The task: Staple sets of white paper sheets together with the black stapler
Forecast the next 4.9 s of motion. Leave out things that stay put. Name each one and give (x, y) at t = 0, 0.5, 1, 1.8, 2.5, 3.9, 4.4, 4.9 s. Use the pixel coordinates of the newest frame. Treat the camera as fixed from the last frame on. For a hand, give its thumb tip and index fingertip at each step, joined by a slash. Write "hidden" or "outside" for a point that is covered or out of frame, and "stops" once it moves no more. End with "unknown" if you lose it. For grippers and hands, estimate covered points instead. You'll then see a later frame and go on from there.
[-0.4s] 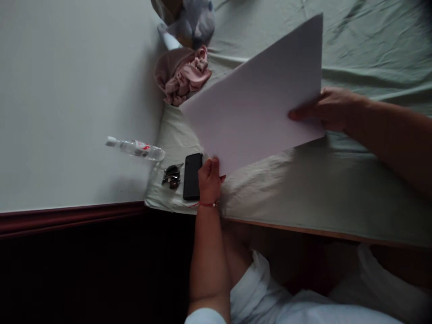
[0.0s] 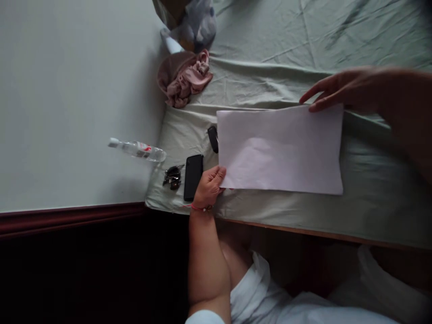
stack of white paper sheets: (280, 149) (303, 171) (295, 176) (295, 169) (294, 171) (259, 144) (264, 129) (267, 131)
left hand: (229, 167)/(227, 176) (240, 169)/(239, 178) (222, 159)/(215, 157) (208, 154)/(213, 140) (209, 159)/(218, 143) (229, 172)/(227, 174) (235, 172)/(228, 174) (232, 168)/(226, 173)
right hand: (306, 110)/(300, 105) (295, 139)/(292, 140) (284, 140)/(282, 141) (285, 135)/(285, 137) (283, 138)/(283, 140) (287, 118)/(276, 117) (294, 108)/(296, 110) (296, 101)/(304, 111)

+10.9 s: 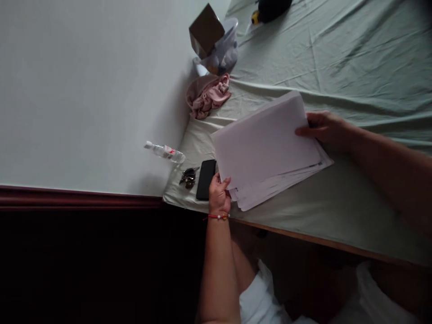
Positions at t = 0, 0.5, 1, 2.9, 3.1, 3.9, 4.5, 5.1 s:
stack of white paper sheets: (268, 149) (265, 140) (249, 136) (264, 152) (264, 151) (256, 133) (297, 182) (302, 179)
right hand: (293, 135)/(290, 129) (297, 112)/(304, 108) (293, 133)/(295, 125) (288, 150)/(285, 136) (286, 147)/(285, 137) unknown

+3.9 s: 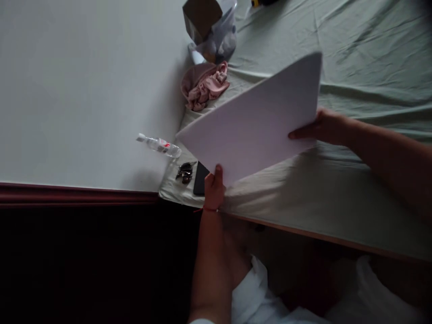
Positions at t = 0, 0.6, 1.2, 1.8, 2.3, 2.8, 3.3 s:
stack of white paper sheets: (257, 124) (300, 176) (305, 173) (297, 173) (299, 170) stops
left hand: (222, 166)/(220, 183) (247, 177)/(236, 192) (239, 165)/(235, 169) (233, 159)/(228, 159) (222, 162)/(222, 145) (223, 159)/(231, 144) (225, 163)/(235, 145)

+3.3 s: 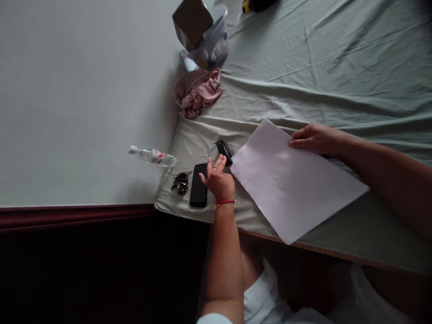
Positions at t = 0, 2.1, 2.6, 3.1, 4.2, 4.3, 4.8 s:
stack of white paper sheets: (294, 178) (267, 177) (277, 174) (277, 174) (278, 175) (278, 176) (282, 177)
left hand: (221, 174)/(230, 156) (233, 168)/(232, 168) (234, 166)/(232, 167) (233, 168)/(230, 170) (230, 168)/(227, 171) (229, 168)/(224, 171) (226, 172)/(221, 171)

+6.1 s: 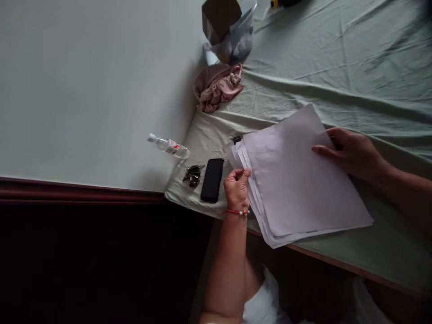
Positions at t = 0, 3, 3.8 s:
stack of white paper sheets: (300, 178) (299, 179) (264, 147)
right hand: (313, 149)/(317, 145) (316, 148)/(327, 151) unknown

